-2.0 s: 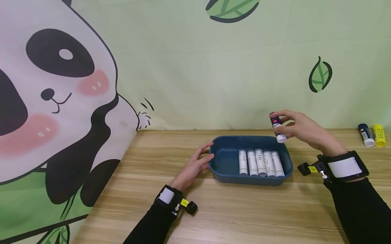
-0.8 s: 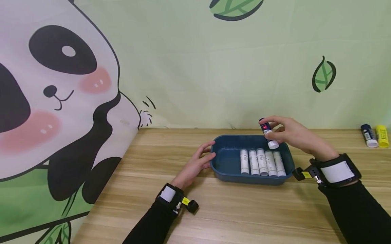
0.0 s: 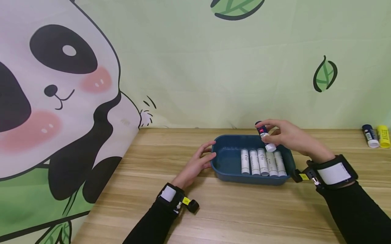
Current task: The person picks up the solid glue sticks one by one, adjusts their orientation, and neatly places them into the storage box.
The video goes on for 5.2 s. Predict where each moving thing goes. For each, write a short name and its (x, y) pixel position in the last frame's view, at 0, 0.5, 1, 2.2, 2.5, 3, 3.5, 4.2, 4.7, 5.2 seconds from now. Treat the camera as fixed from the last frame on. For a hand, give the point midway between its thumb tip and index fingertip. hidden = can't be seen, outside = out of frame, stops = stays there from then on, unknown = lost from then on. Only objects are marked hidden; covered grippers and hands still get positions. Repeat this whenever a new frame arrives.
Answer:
navy glue stick with red logo: (265, 136) (259, 140) (250, 143) (241, 159) (242, 162) (239, 166) (239, 166) (238, 163) stops
right hand: (250, 132) (244, 136) (236, 139) (228, 152) (228, 154) (229, 157) (230, 158) (229, 158) (229, 150) (237, 134)

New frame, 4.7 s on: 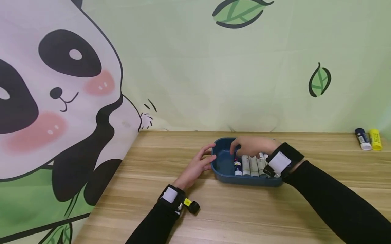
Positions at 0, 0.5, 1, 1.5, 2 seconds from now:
right hand: (229, 152) (237, 137) (257, 128) (275, 122) (304, 118)

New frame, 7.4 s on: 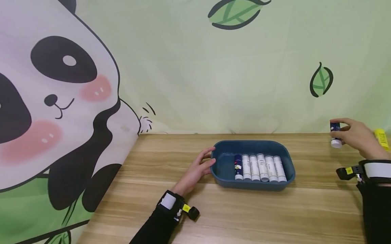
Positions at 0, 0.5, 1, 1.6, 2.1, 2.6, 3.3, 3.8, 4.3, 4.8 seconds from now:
navy glue stick with white base: (335, 134) (328, 135) (321, 133) (314, 129) (304, 131) (297, 132) (282, 140) (276, 144) (273, 146) (259, 150)
right hand: (319, 127) (310, 127) (305, 125) (296, 122) (286, 125) (279, 127) (266, 134) (260, 137) (256, 140) (242, 145)

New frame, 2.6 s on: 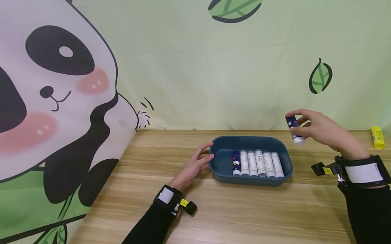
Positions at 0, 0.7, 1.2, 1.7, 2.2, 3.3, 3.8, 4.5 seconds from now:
navy glue stick with white base: (295, 129) (280, 136) (275, 140) (271, 143) (257, 146) (237, 157) (231, 160) (228, 165)
right hand: (277, 123) (264, 130) (259, 133) (255, 136) (241, 142) (225, 153) (219, 154) (221, 159)

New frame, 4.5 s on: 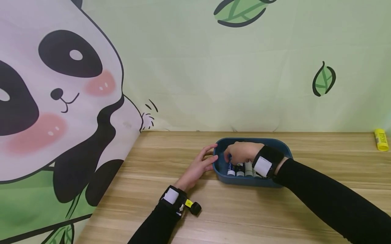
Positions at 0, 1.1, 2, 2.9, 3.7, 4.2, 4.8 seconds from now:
right hand: (225, 160) (225, 161) (233, 144) (262, 130) (292, 121) (313, 115) (342, 114)

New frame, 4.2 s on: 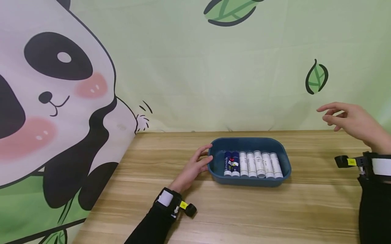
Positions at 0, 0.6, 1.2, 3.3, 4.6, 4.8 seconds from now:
right hand: (307, 114) (335, 112) (342, 113) unknown

